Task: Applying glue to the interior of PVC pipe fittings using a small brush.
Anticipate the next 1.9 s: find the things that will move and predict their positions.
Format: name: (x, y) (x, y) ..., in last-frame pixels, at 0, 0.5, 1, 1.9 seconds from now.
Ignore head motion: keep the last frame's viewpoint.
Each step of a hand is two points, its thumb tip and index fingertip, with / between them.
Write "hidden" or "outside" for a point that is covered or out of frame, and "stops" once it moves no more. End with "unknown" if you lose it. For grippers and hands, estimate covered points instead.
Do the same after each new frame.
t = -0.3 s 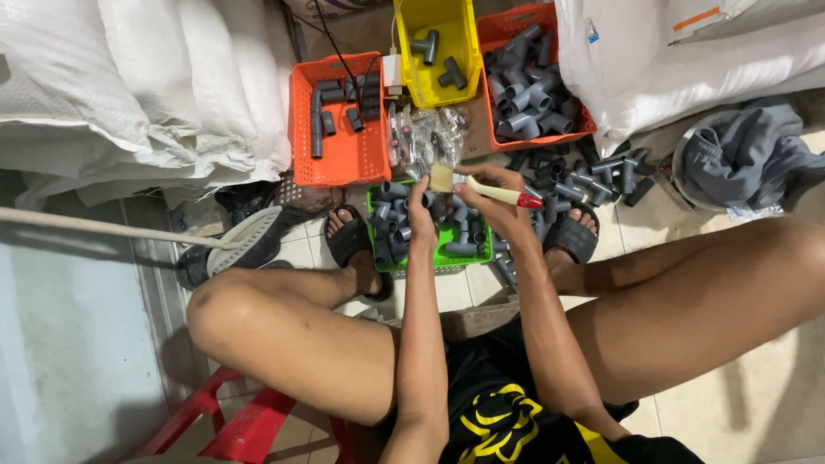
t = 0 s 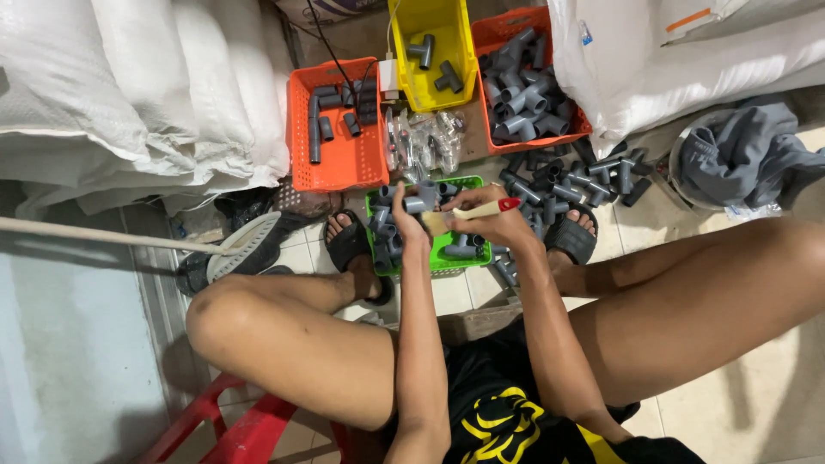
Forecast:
gray PVC tee fitting: (420, 201) (427, 187) (427, 186) (441, 191)
left hand: (407, 183)/(415, 186) (418, 172)/(423, 176) (413, 178)/(433, 182) (427, 182)/(443, 181)
right hand: (445, 231)/(443, 213) (436, 228)/(431, 208) (454, 216)/(450, 199) (453, 207)/(452, 189)

